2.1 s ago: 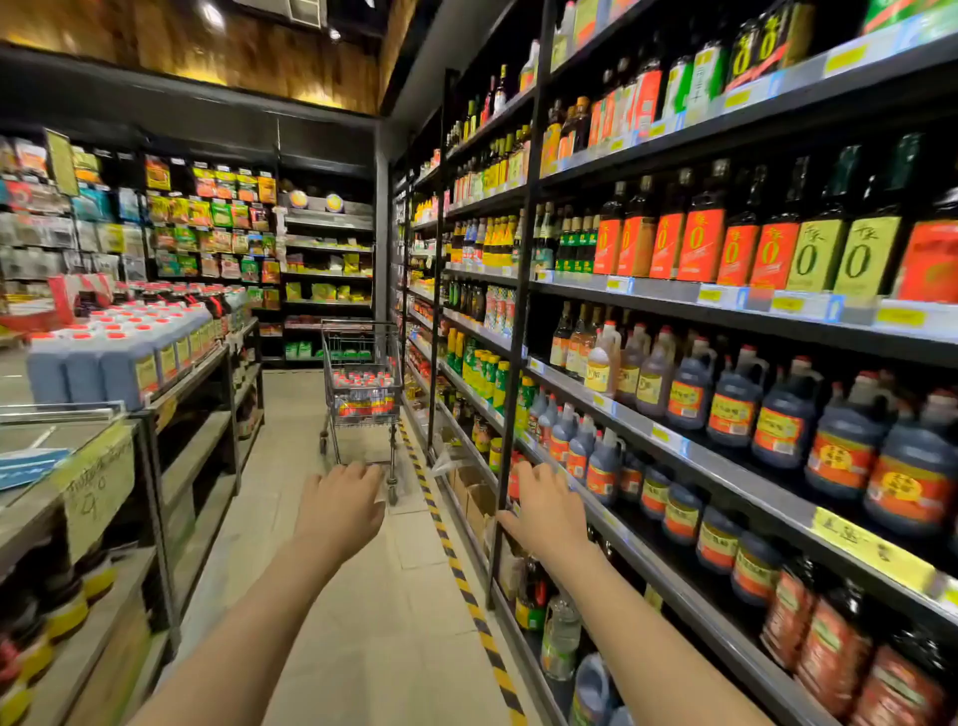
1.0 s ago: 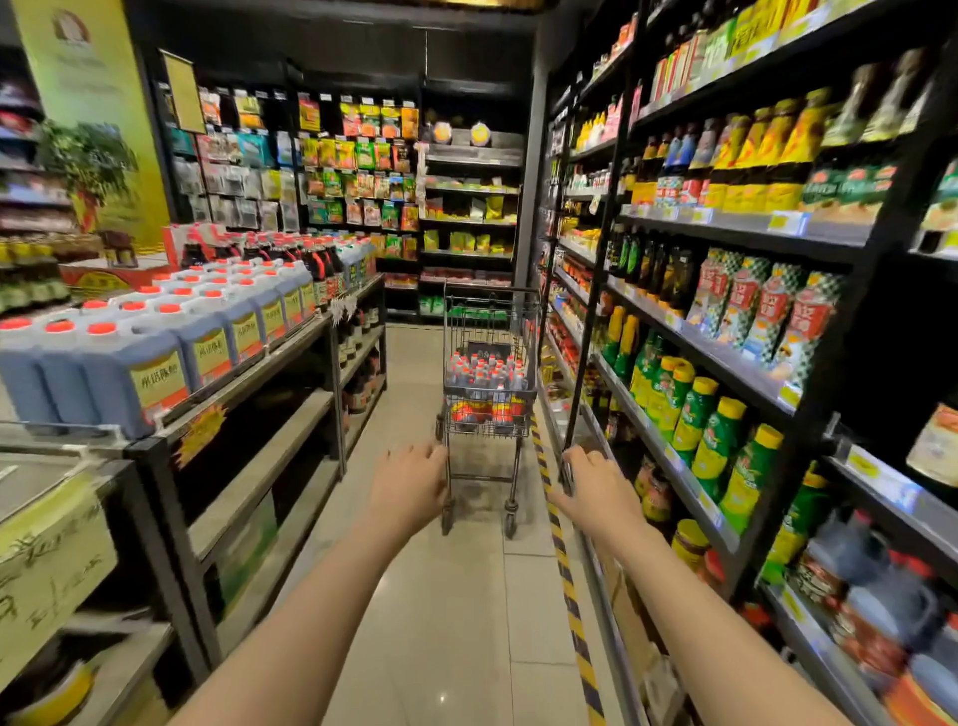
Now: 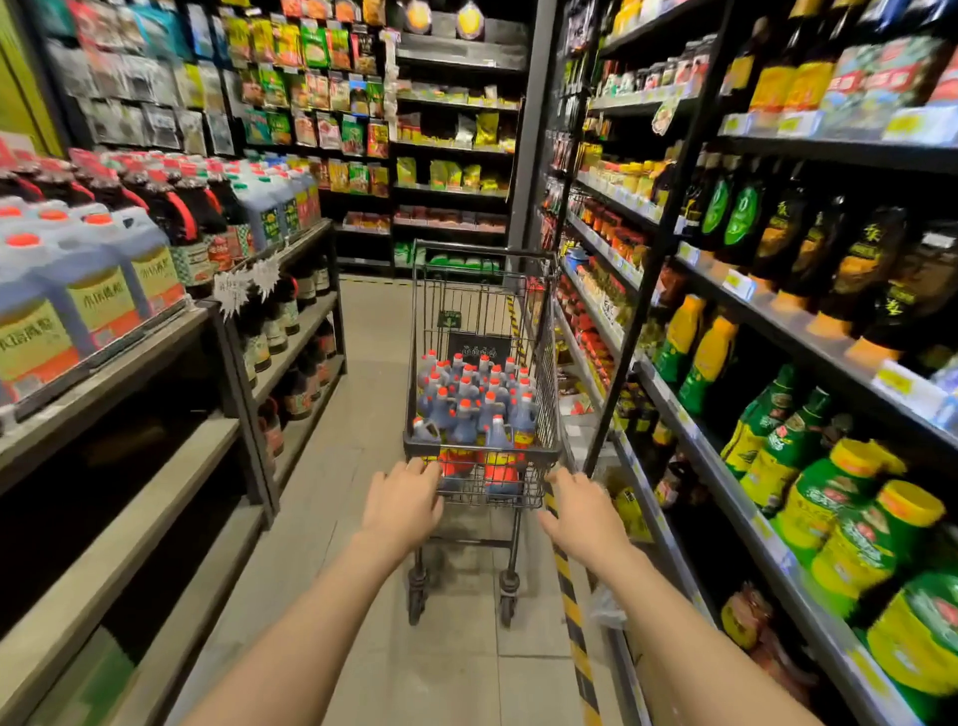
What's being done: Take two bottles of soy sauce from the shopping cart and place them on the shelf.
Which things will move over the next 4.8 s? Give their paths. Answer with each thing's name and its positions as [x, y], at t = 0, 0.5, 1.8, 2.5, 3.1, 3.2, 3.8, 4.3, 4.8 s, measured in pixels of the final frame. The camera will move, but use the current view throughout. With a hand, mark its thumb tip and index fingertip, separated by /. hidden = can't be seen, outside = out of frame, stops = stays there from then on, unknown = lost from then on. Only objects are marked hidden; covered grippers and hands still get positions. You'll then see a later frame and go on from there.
red-capped soy sauce bottle: [424, 446] [424, 446] [432, 459] [445, 428] [472, 340] [482, 320] [554, 258] [697, 264] hidden
red-capped soy sauce bottle: [500, 457] [500, 457] [499, 459] [508, 429] [524, 356] [531, 339] [609, 275] [803, 336] hidden
left hand: [441, 488]/[435, 469] [455, 406]/[448, 402] [456, 447]/[420, 474] [466, 415]/[434, 440] [494, 333]/[463, 338] [502, 314]/[474, 321] [568, 263]/[545, 247] [726, 289]/[715, 267] unknown
right hand: [535, 502]/[550, 474] [512, 411]/[523, 403] [487, 465]/[510, 460] [493, 432]/[517, 430] [508, 354]/[534, 355] [516, 338]/[541, 338] [581, 269]/[628, 275] [747, 319]/[846, 349] unknown

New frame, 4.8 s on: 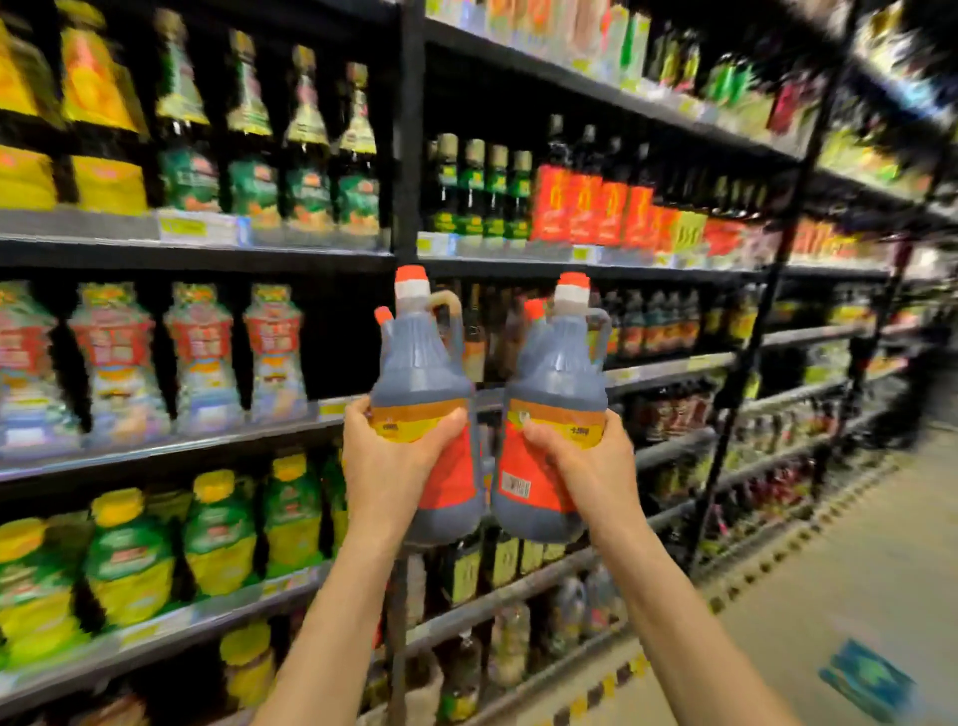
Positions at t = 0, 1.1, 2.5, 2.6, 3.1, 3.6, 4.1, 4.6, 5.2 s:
red-capped soy sauce bottle: [425, 410] [823, 358] [846, 322] [845, 319] [833, 311] [812, 308] stops
red-capped soy sauce bottle: [552, 413] [917, 373] [886, 324] [883, 322] [870, 309] [844, 302] [830, 305] [828, 306] [837, 304]
left hand: [467, 413]/[392, 394] [849, 354]/[807, 341] [867, 315]/[836, 316] [868, 312]/[835, 315] [844, 303]/[837, 306] [828, 299]/[804, 300] [819, 308]/[799, 305] stops
right hand: [522, 426]/[565, 408] [890, 372]/[917, 375] [872, 325]/[878, 326] [870, 323]/[875, 324] [857, 310]/[859, 312] [833, 300]/[829, 304] [819, 310]/[819, 305] [818, 314]/[816, 305] [827, 311]/[822, 304]

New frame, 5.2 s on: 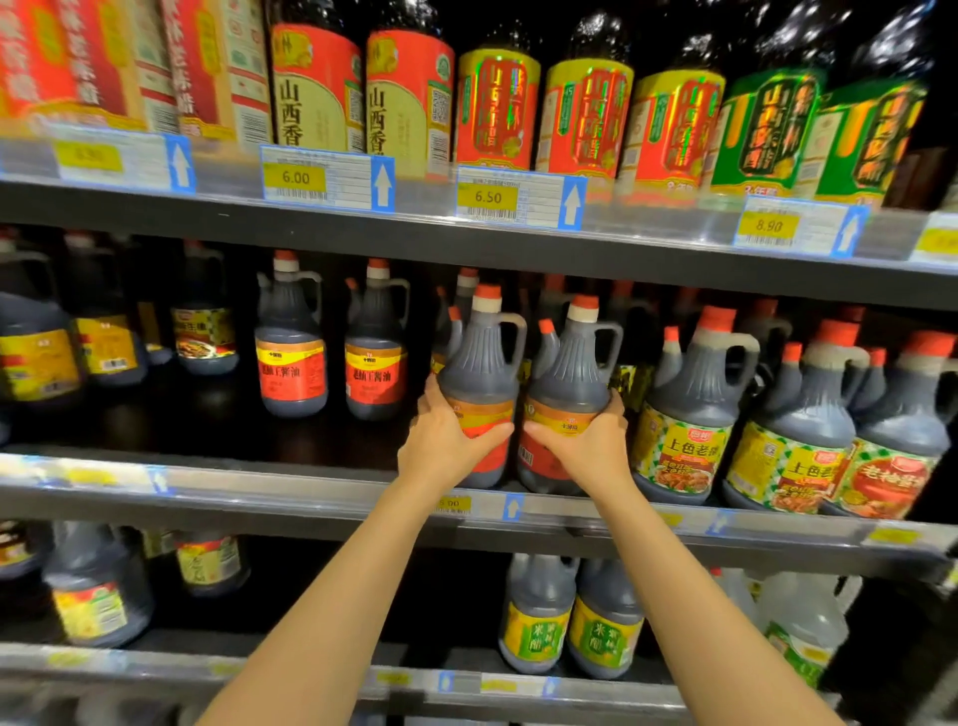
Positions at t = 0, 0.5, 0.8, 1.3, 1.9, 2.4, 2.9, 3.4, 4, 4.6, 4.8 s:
left hand: [509, 422]/[431, 369] [295, 446]/[286, 410] outside unknown
right hand: [513, 418]/[606, 386] [370, 468]/[380, 431] outside unknown

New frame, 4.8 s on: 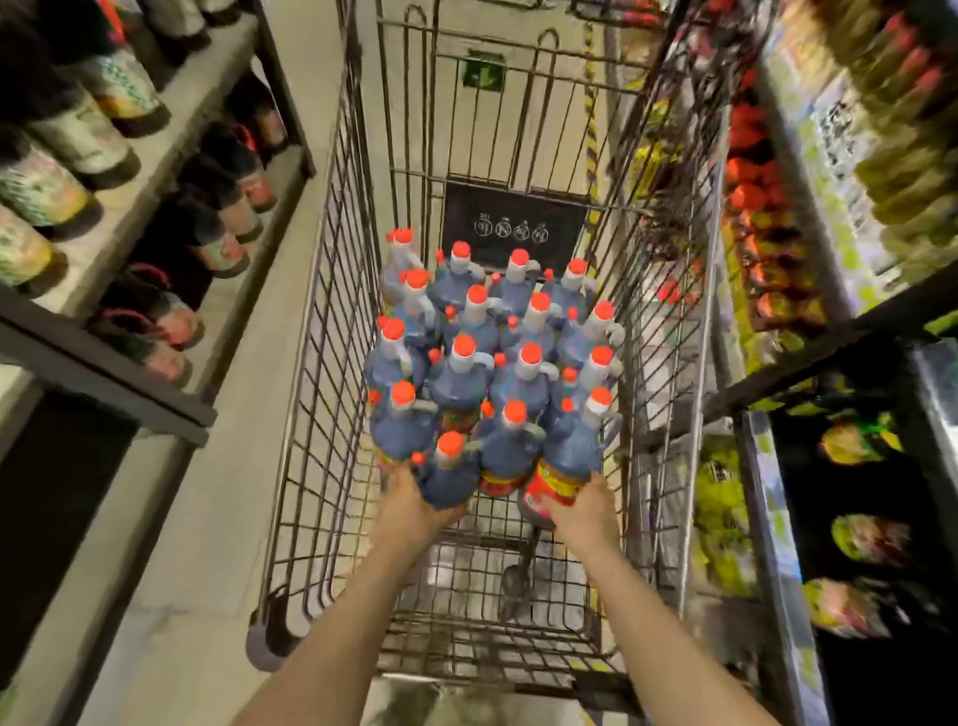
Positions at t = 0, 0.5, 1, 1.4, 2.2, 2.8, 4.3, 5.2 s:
red-capped soy sauce bottle: [448, 473] [446, 480] [446, 470] [450, 472] [607, 249] hidden hidden hidden
red-capped soy sauce bottle: [569, 457] [571, 462] [566, 476] [573, 490] outside hidden hidden hidden
left hand: [477, 500]/[440, 463] [479, 503]/[426, 460] [483, 497]/[434, 464] [488, 506]/[435, 459] [640, 154]/[545, 151] unknown
right hand: [529, 496]/[573, 475] [530, 484]/[589, 466] [529, 485]/[584, 480] [531, 504]/[597, 488] outside unknown

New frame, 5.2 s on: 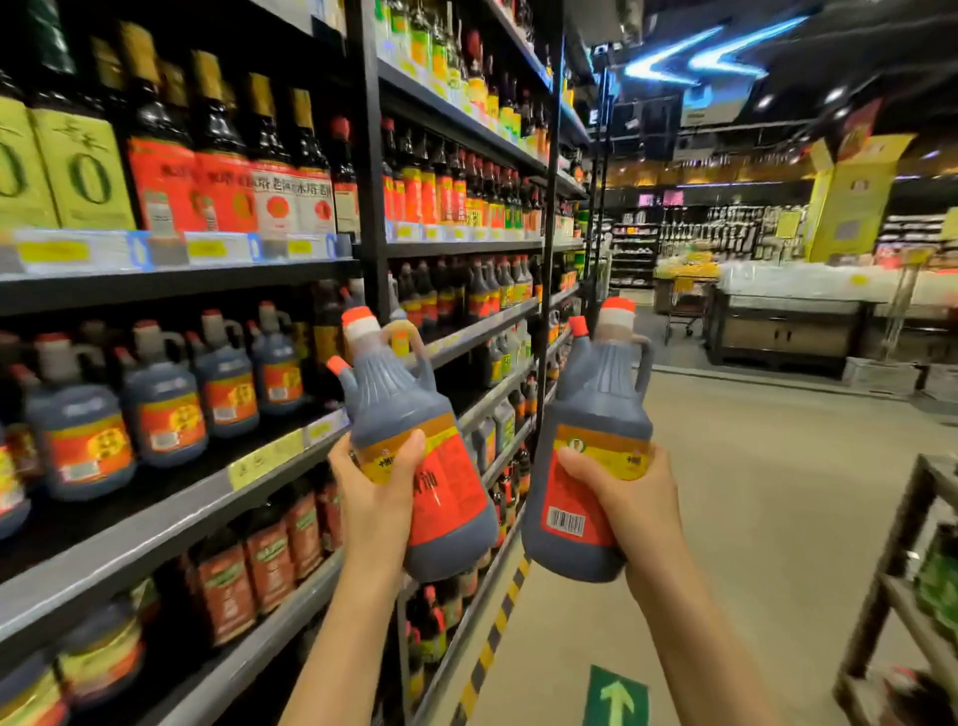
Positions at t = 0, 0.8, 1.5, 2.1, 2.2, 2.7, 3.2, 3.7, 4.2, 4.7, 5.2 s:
red-capped soy sauce bottle: [415, 451] [511, 348] [485, 313] [448, 295] [446, 296] [451, 299] [456, 299] [451, 299] [461, 295] [461, 295] hidden
red-capped soy sauce bottle: [590, 446] [585, 339] [529, 302] [476, 289] [468, 291] [463, 296] [466, 297] [464, 295] [476, 291] [476, 291] hidden
left hand: [428, 429]/[371, 415] [516, 328]/[489, 337] [480, 299]/[475, 309] [446, 283]/[431, 290] [446, 285]/[428, 287] [458, 299]/[434, 292] [464, 304]/[435, 295] [459, 303]/[433, 294] [467, 307]/[454, 300] [484, 345]/[474, 341] [607, 473]/[595, 480]
right hand: [560, 458]/[593, 434] [568, 345]/[582, 340] [520, 305]/[519, 305] [468, 286]/[466, 289] [460, 288]/[458, 289] [458, 305]/[461, 294] [466, 311]/[465, 296] [458, 309]/[463, 292] [482, 311]/[478, 304] [488, 336]/[474, 330] [541, 447]/[517, 445]

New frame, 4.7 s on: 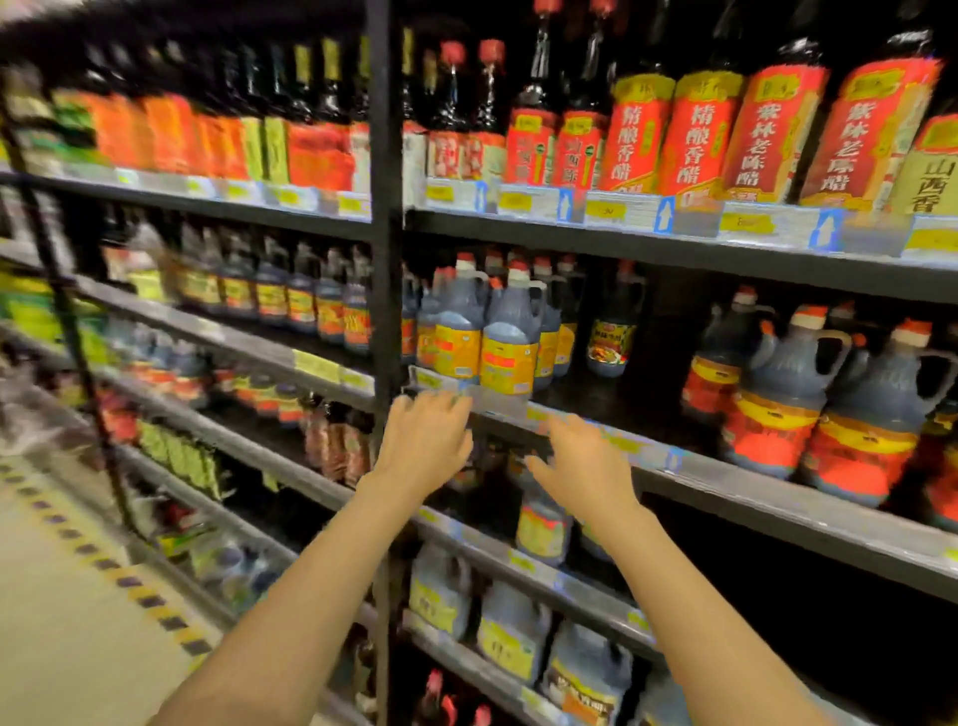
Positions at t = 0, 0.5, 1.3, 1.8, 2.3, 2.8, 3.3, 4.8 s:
left hand: [465, 435]/[457, 414] outside outside outside outside outside outside outside
right hand: [526, 443]/[540, 419] [29, 432]/[58, 413] outside outside outside outside outside outside

